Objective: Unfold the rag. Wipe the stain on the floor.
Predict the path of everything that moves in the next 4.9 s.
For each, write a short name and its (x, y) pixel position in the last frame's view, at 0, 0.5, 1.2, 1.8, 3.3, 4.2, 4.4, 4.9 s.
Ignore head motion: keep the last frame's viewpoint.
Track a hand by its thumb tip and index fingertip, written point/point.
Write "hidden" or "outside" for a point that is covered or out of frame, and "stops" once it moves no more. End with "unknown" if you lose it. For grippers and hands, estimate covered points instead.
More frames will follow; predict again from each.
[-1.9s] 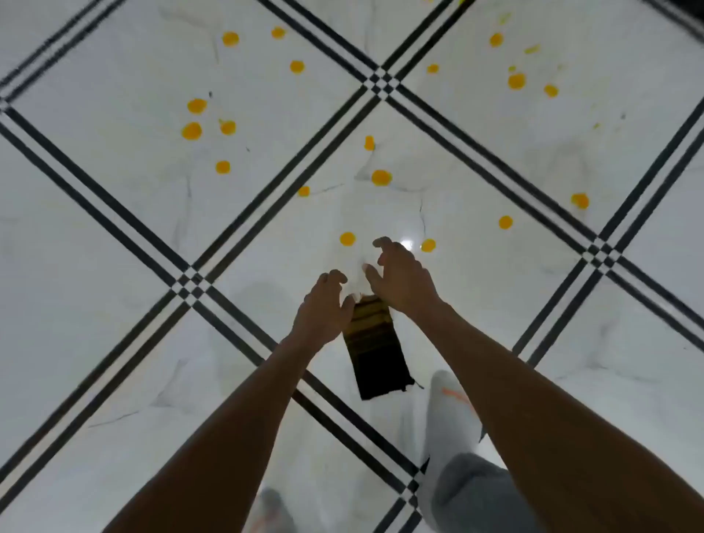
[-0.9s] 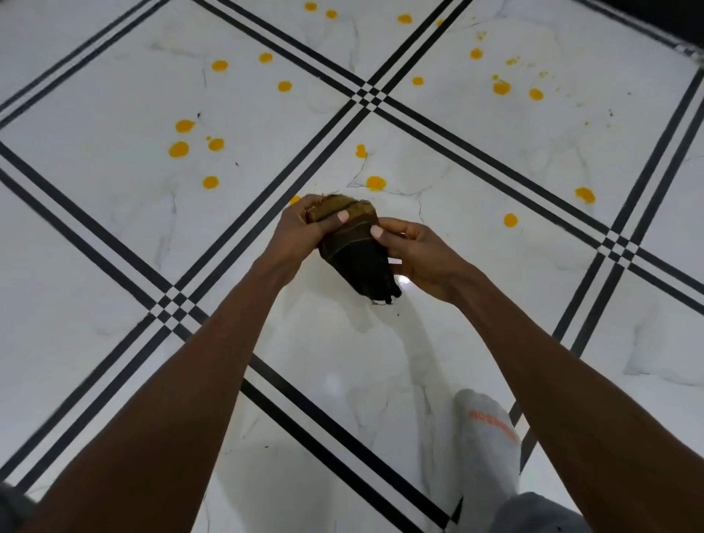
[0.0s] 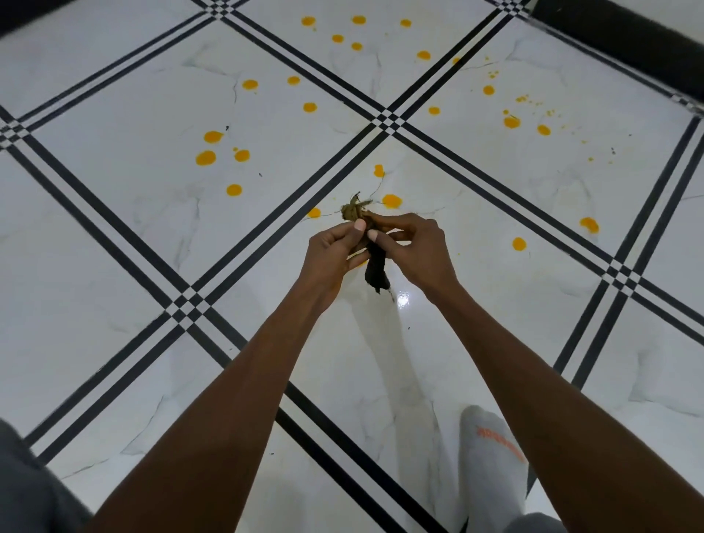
yellow and black plaid rag: (371, 242) (370, 241) (362, 235) (386, 242) (403, 261) (341, 164) (359, 216) (366, 230)
left hand: (361, 225)/(371, 223) (352, 220)/(365, 217) (351, 212)/(360, 212) (352, 211)/(351, 212) (318, 228)/(314, 204) (291, 229)/(274, 206) (299, 227)/(277, 204) (292, 228)/(276, 203)
right hand: (372, 229)/(375, 216) (380, 223)/(375, 220) (371, 221)/(369, 218) (432, 198)/(427, 202) (374, 281)/(380, 243) (316, 181)/(314, 158) (341, 245)/(325, 217) (349, 261)/(336, 229)

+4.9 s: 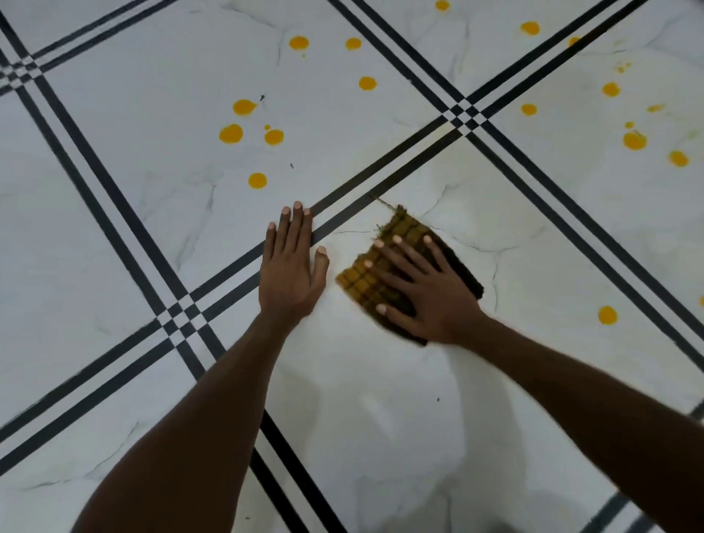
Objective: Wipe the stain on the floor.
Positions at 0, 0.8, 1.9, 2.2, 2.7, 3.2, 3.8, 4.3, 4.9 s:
yellow and black plaid rag: (409, 275) (378, 214) (516, 295) (608, 289) (560, 270) (568, 266) (507, 336) (627, 309) (588, 310)
left hand: (317, 246)/(303, 210) (323, 246)/(305, 211) (436, 261)/(449, 228) (438, 265)/(455, 233) (436, 264)/(453, 232) (435, 264)/(452, 233) (487, 301)/(479, 290) (619, 271)/(631, 259) (534, 289)/(537, 274)
right hand: (380, 301)/(371, 257) (342, 223)/(351, 184) (481, 301)/(492, 262) (568, 266)/(603, 242) (520, 256)/(547, 228) (529, 252)/(556, 224) (527, 316)/(531, 273) (663, 307)/(687, 300) (581, 305)/(595, 279)

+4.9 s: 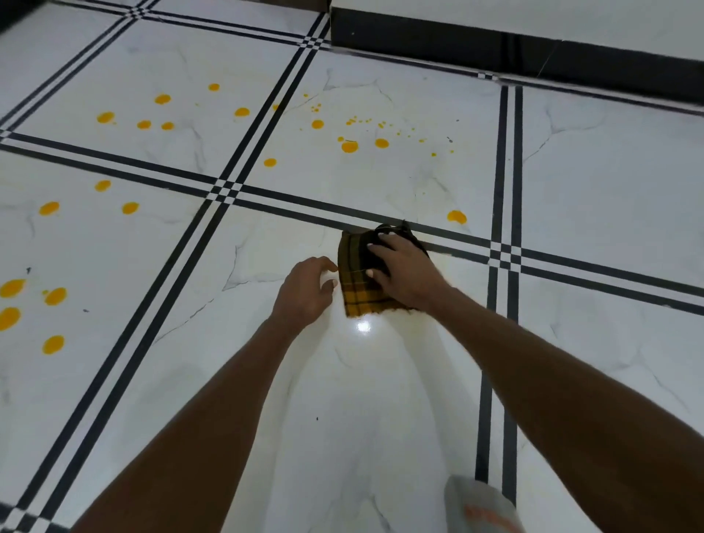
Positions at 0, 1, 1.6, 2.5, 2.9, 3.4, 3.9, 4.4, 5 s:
yellow and black plaid rag: (381, 270) (363, 217) (432, 224) (367, 175) (338, 149) (318, 136) (312, 129) (307, 99) (270, 126)
left hand: (334, 280)/(333, 268) (294, 204)/(289, 185) (295, 201)/(288, 189) (314, 199)/(306, 176) (313, 199)/(305, 179) (309, 197)/(302, 179) (232, 176)/(222, 159) stops
right hand: (371, 270)/(372, 247) (345, 223)/(336, 197) (410, 226)/(409, 198) (349, 182)/(340, 162) (322, 152)/(315, 135) (301, 140)/(295, 125) (290, 132)/(288, 116) (282, 100)/(282, 85) (247, 137)/(237, 122)

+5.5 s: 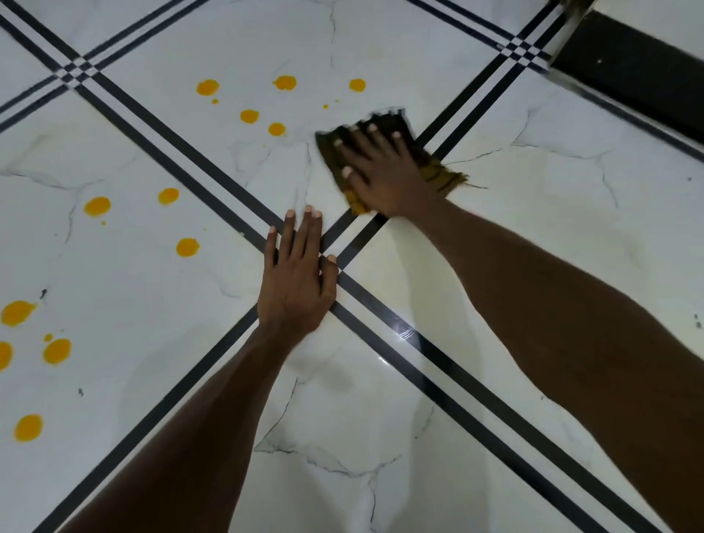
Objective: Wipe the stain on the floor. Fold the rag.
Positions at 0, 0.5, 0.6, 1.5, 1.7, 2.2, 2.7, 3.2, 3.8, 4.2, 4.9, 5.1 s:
yellow and black plaid rag: (382, 164) (385, 177) (369, 235) (446, 227) (405, 264) (432, 277) (452, 236) (472, 269) (415, 283) (411, 296) (455, 277) (453, 261)
left hand: (327, 255)/(312, 214) (323, 256)/(300, 216) (321, 256)/(300, 216) (326, 259)/(302, 218) (333, 242)/(303, 217) (427, 227)/(412, 218) (429, 185)/(422, 170) (461, 223)/(447, 235) (402, 202)/(419, 224) (500, 173)/(495, 188) (372, 228)/(399, 288) (394, 208)/(420, 238)
right hand: (347, 168)/(341, 140) (349, 181)/(344, 150) (331, 245)/(316, 212) (406, 225)/(406, 191) (368, 269)/(358, 237) (463, 239)/(464, 227) (498, 235)/(477, 219) (489, 224)/(458, 217) (477, 305)/(484, 268) (428, 285)/(421, 251) (522, 197)/(469, 186) (523, 197)/(474, 188)

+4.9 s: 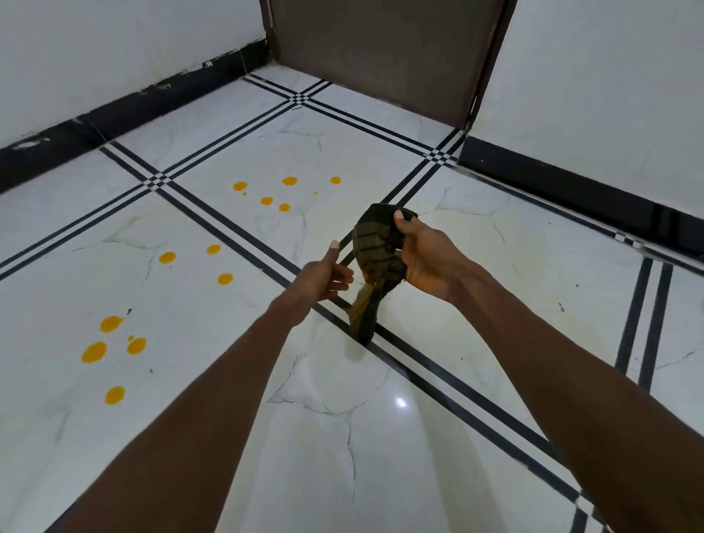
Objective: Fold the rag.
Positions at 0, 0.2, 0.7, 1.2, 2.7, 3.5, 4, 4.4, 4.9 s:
yellow and black plaid rag: (377, 262) (377, 255) (374, 250) (373, 270) (367, 233) hidden hidden outside (78, 342)
left hand: (336, 243)/(354, 277) (344, 230)/(365, 251) (348, 226)/(343, 231) (352, 262)/(349, 236) (328, 207)/(328, 214) unknown
right hand: (397, 219)/(378, 219) (397, 219)/(377, 218) (398, 250)/(410, 221) (409, 249)/(410, 246) (410, 208)/(392, 213) unknown

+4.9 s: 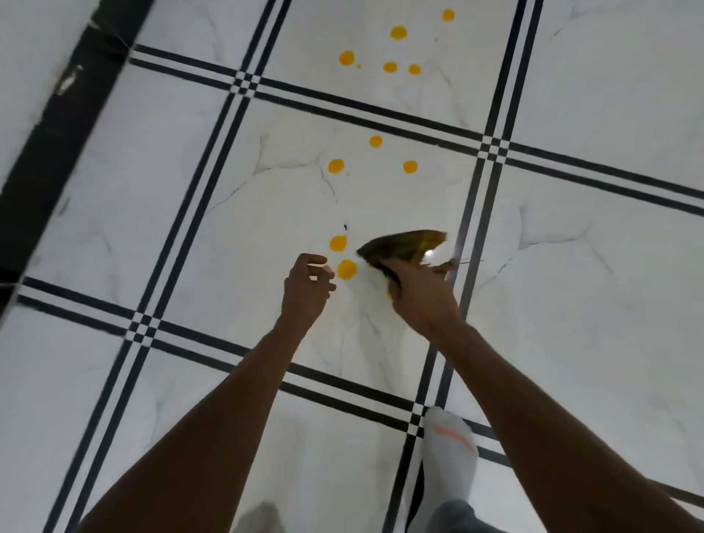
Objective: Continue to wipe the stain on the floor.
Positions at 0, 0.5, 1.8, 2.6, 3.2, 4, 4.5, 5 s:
yellow and black plaid rag: (406, 253) (384, 286) (369, 202) (362, 168) (306, 197) (349, 296) (331, 285) (368, 152)
left hand: (325, 272)/(326, 264) (285, 236)/(285, 227) (247, 239)/(242, 214) (257, 214)/(252, 189) (250, 212)/(248, 188) (247, 218)/(244, 193) stops
right hand: (393, 277)/(382, 261) (361, 280)/(366, 249) (339, 193)/(357, 170) (345, 166)/(349, 139) (284, 202)/(281, 174) (326, 294)/(325, 261) (310, 284)/(307, 252) (341, 141)/(357, 118)

